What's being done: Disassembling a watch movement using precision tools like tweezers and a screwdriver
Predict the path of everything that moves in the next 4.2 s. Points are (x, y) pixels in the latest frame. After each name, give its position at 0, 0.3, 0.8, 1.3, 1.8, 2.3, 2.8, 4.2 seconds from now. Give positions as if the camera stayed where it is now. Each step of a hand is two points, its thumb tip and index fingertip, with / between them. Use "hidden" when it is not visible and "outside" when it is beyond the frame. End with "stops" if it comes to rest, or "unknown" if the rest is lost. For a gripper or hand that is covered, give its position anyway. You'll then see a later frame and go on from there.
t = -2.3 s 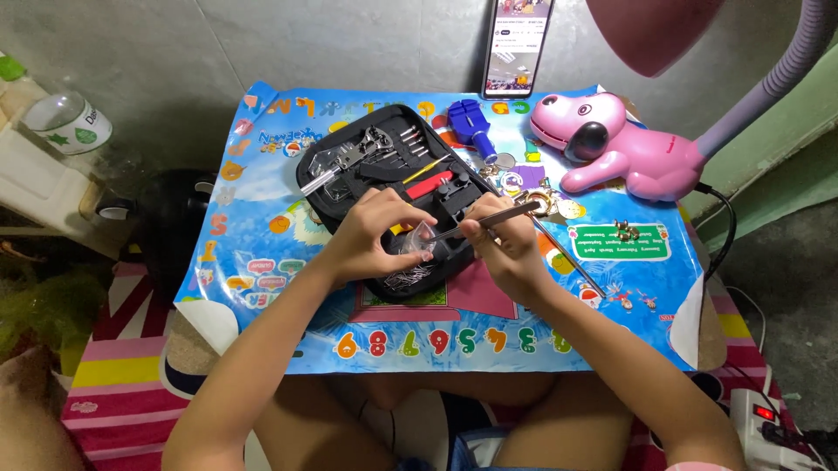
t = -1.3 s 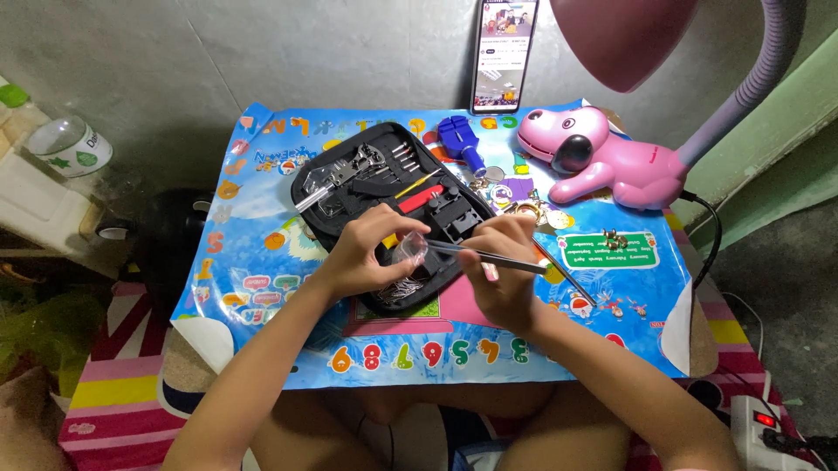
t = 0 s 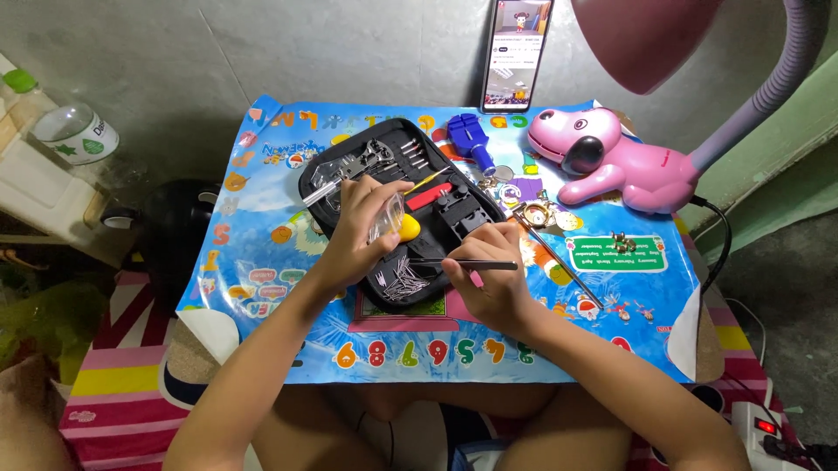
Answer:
metal tweezers: (465, 264) (463, 265) (465, 264) (489, 256) (487, 266) (490, 275) (479, 289) (495, 264)
small clear plastic bag: (389, 218) (397, 226) (408, 230) (414, 235) (419, 242) (422, 246) (422, 252) (427, 254)
left hand: (405, 238)/(413, 189) (419, 245)/(421, 196) (424, 247)/(423, 199) (426, 254)/(429, 210) (431, 264)/(436, 221) (434, 271)/(436, 230) (432, 273)/(438, 236) (421, 278)/(440, 238)
right hand: (442, 254)/(451, 271) (439, 256)/(448, 272) (442, 256)/(450, 271) (465, 250)/(467, 256) (456, 261)/(461, 262) (455, 278)/(464, 269) (444, 288)/(454, 278) (470, 267)/(464, 268)

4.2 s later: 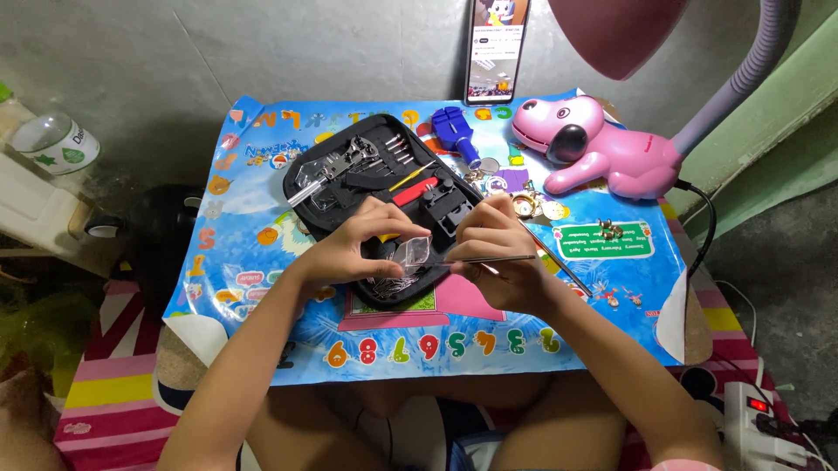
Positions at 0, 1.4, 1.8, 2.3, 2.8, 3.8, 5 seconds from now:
metal tweezers: (477, 260) (495, 256) (438, 264) (433, 266) (445, 249) (460, 231) (453, 256)
small clear plastic bag: (411, 253) (389, 226) (374, 210) (373, 211) (378, 218) (401, 241) (387, 218)
left hand: (406, 277)/(424, 235) (394, 251)/(397, 214) (388, 227)/(384, 199) (385, 226)/(380, 199) (392, 233)/(387, 205) (405, 259)/(407, 230) (394, 233)/(395, 207)
right hand: (450, 265)/(446, 266) (464, 262)/(463, 264) (411, 264)/(426, 273) (407, 264)/(424, 274) (424, 246)/(437, 270) (440, 227)/(440, 246) (423, 253)/(443, 266)

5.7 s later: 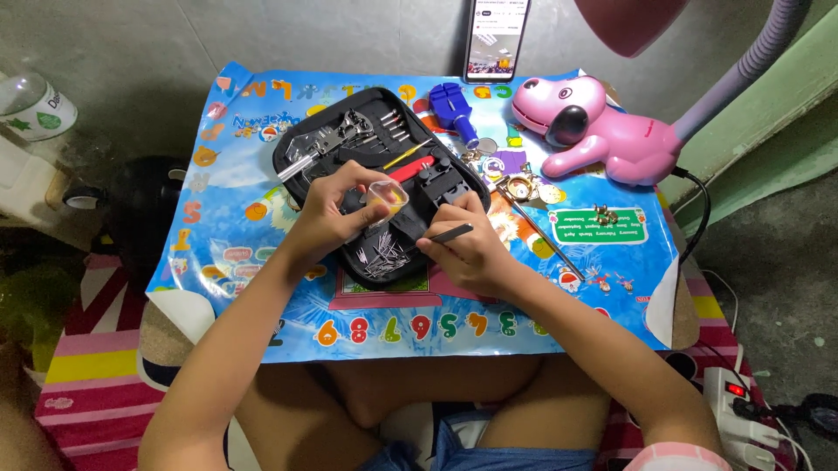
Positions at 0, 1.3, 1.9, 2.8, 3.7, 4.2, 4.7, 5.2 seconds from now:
metal tweezers: (437, 239) (442, 233) (495, 223) (455, 233) (441, 225) (438, 222) (489, 240) (432, 252)
small clear plastic bag: (386, 198) (408, 231) (403, 207) (401, 203) (412, 225) (409, 224) (405, 210) (402, 203)
left hand: (393, 213)/(395, 186) (415, 251)/(417, 224) (409, 225)/(407, 198) (406, 222)/(403, 193) (419, 241)/(418, 215) (418, 241)/(419, 218) (408, 233)/(406, 198) (403, 224)/(400, 189)
right hand: (415, 231)/(432, 251) (410, 230)/(427, 244) (467, 216)/(469, 229) (427, 232)/(438, 247) (411, 224)/(436, 238) (409, 228)/(431, 242) (467, 231)/(472, 259) (404, 252)/(432, 267)

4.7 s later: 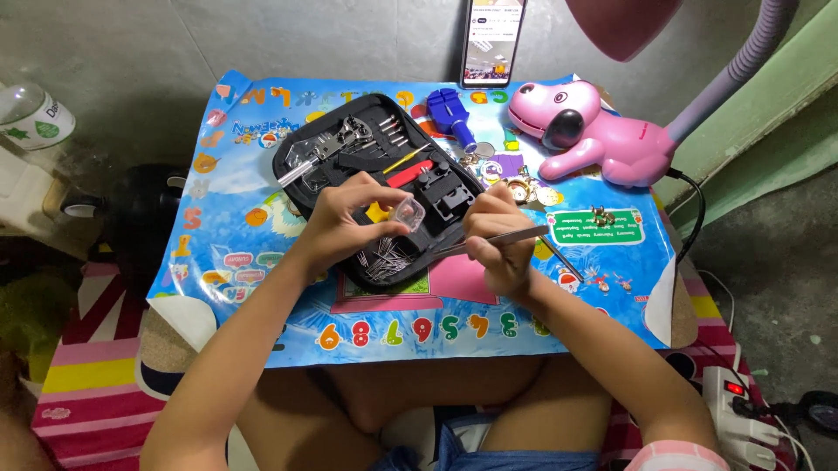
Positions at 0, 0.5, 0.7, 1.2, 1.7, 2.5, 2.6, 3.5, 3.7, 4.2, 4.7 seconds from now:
metal tweezers: (491, 242) (434, 255) (433, 256) (451, 234) (481, 198) (444, 232) (443, 231) (439, 258) (434, 257) (445, 245) (483, 200)
small clear plastic bag: (407, 213) (404, 207) (402, 204) (401, 205) (404, 208) (416, 232) (417, 230) (397, 203) (400, 204) (399, 203) (407, 213)
left hand: (410, 236)/(408, 201) (405, 227)/(401, 192) (404, 225)/(400, 190) (403, 224)/(399, 191) (405, 226)/(400, 194) (419, 244)/(419, 220) (418, 243)/(420, 221) (401, 221)/(394, 191) (402, 220)/(397, 192) (400, 218)/(395, 191) (409, 230)/(404, 201)
right hand: (470, 233)/(474, 261) (406, 255)/(434, 270) (407, 255)/(429, 269) (426, 233)/(445, 263) (474, 195)/(465, 232) (418, 231)/(444, 251) (417, 234)/(440, 254) (418, 253)/(446, 271) (415, 256)/(440, 271) (421, 237)/(445, 262) (469, 195)/(472, 238)

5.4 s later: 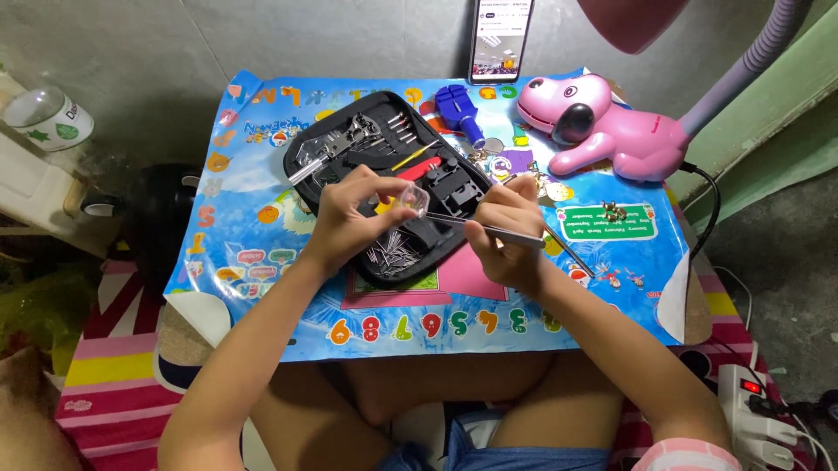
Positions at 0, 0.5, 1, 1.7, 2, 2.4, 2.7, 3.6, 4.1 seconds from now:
metal tweezers: (484, 229) (444, 240) (456, 229) (486, 209) (459, 228) (476, 227) (482, 216) (475, 211) (477, 195)
small clear plastic bag: (411, 200) (397, 183) (401, 186) (425, 219) (428, 218) (425, 215) (421, 210) (400, 196) (391, 198)
left hand: (417, 214)/(410, 189) (405, 195)/(392, 169) (405, 198)/(391, 173) (425, 224)/(420, 204) (429, 230)/(426, 211) (423, 223)/(422, 202) (420, 216)/(419, 196) (401, 194)/(399, 175) (398, 194)/(388, 191)
right hand: (465, 224)/(483, 242) (431, 231)/(460, 251) (435, 219)/(462, 247) (467, 197)/(473, 235) (430, 222)/(460, 248) (456, 216)/(475, 248) (464, 207)/(474, 239) (460, 199)/(470, 237) (475, 185)/(467, 223)

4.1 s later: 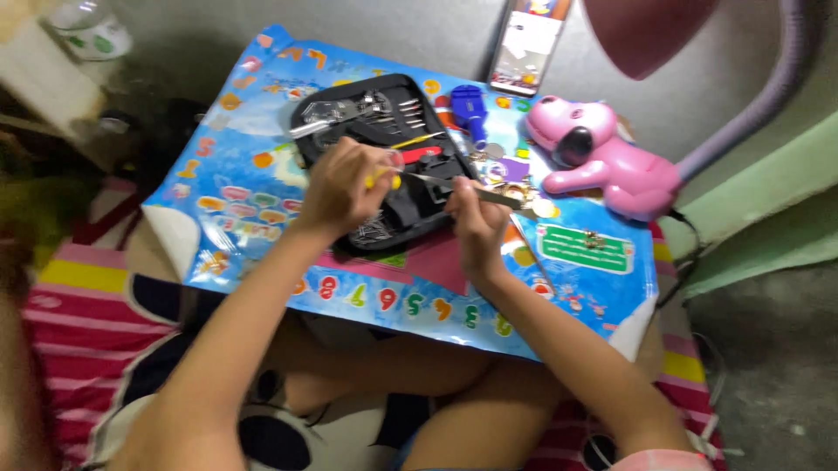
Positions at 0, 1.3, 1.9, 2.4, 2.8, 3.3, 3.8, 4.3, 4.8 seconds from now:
metal tweezers: (465, 190) (434, 223) (441, 226) (431, 234) (436, 228) (448, 220) (424, 241) (417, 241) (434, 236)
small clear plastic bag: (385, 171) (362, 190) (356, 183) (362, 195) (363, 199) (373, 216) (382, 241) (381, 236) (379, 214)
left hand: (392, 170)/(384, 165) (382, 201)/(383, 175) (376, 194)/(372, 164) (380, 208)/(379, 175) (379, 212)/(379, 179) (385, 231)/(389, 201) (401, 252)/(408, 233) (402, 248)/(408, 226) (390, 224)/(392, 200)
right hand: (465, 180)/(449, 214) (412, 211)/(423, 245) (418, 216)/(435, 246) (412, 219)/(436, 251) (414, 214)/(434, 248) (435, 206)/(431, 239) (398, 229)/(407, 252) (396, 230)/(409, 257) (413, 223)/(420, 251)

